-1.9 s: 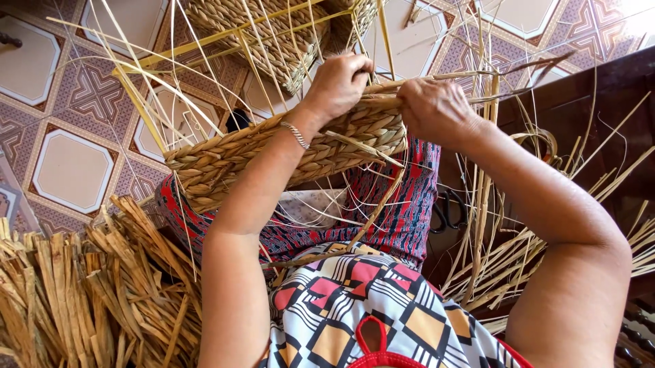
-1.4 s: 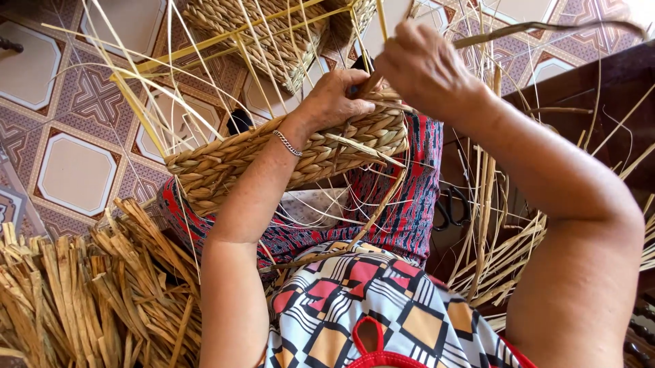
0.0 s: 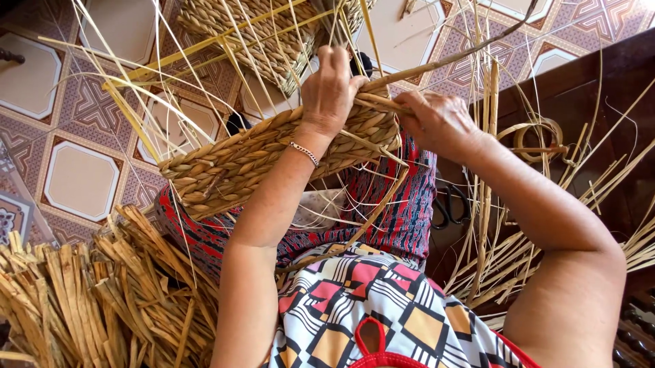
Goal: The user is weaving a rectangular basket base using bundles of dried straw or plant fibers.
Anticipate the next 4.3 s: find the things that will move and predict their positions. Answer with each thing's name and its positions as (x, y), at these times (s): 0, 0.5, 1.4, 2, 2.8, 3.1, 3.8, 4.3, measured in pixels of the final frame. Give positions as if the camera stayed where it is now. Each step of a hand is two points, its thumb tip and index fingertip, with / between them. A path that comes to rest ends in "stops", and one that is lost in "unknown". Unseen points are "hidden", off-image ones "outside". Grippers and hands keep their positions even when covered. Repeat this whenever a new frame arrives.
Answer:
dried straw weaving strand: (430, 67) (399, 70) (367, 56) (369, 82) (378, 84) (398, 78) (402, 56) (430, 75)
left hand: (364, 75)/(346, 53) (380, 88)/(378, 88) (355, 89)/(357, 95) (365, 79)/(364, 77) (368, 86)/(371, 78) (366, 88)/(369, 80) (381, 86)/(376, 61) (361, 66)/(370, 68)
right hand: (398, 115)/(401, 102) (414, 41)/(406, 37) (376, 80)/(374, 78) (392, 79)/(397, 75) (386, 80)/(380, 81) (430, 51)/(424, 51) (388, 51)/(387, 53) (389, 95)/(399, 83)

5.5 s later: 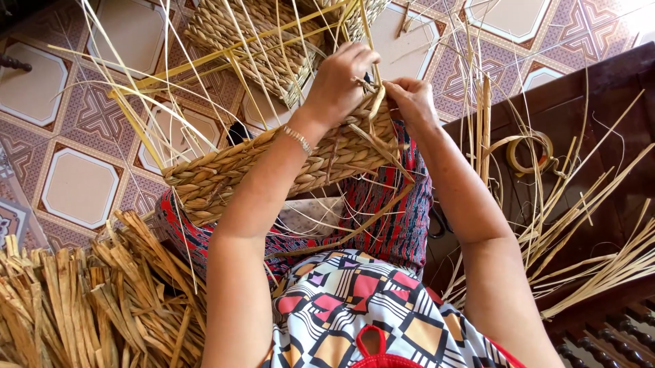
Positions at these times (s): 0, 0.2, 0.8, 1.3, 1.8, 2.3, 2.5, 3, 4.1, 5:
partly woven straw basket on yellow frame: (274, 148) (277, 145) (278, 143) (276, 142) (273, 143) (271, 144) (271, 142) (271, 144) (272, 139) (275, 128)
dried straw weaving strand: (377, 100) (369, 96) (376, 111) (373, 113) (355, 101) (377, 60) (379, 67) (338, 79) (325, 101) (327, 93)
left hand: (363, 71)/(375, 54) (345, 73)/(352, 71) (367, 52)/(363, 53) (371, 76)/(362, 75) (332, 111)/(326, 120) (347, 137)/(333, 132) (353, 96)/(343, 104) (372, 125)/(372, 120) (390, 144)/(382, 122) (248, 67)/(271, 56)
right hand: (384, 82)/(382, 89) (392, 72)/(378, 95) (395, 76)/(377, 85) (390, 83)/(381, 85) (394, 87)/(394, 75) (374, 80)/(373, 78) (376, 89)/(374, 80) (365, 83)/(360, 70) (359, 75)/(363, 72) (370, 86)/(371, 85)

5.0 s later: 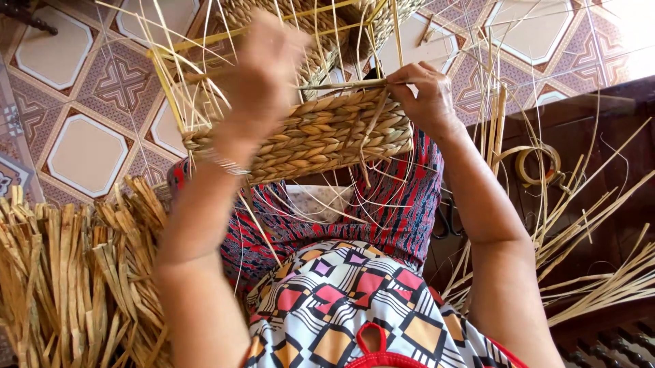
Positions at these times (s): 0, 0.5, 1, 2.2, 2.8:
dried straw weaving strand: (348, 85) (381, 89) (377, 93) (348, 81) (347, 106)
left hand: (278, 47)/(303, 39) (387, 84)/(381, 81) (384, 101)/(383, 84) (364, 86)/(362, 81) (330, 101)/(327, 101)
right hand: (390, 83)/(392, 82) (396, 93)/(402, 88) (390, 70)/(394, 68) (373, 79)/(371, 83) (369, 75)/(373, 77)

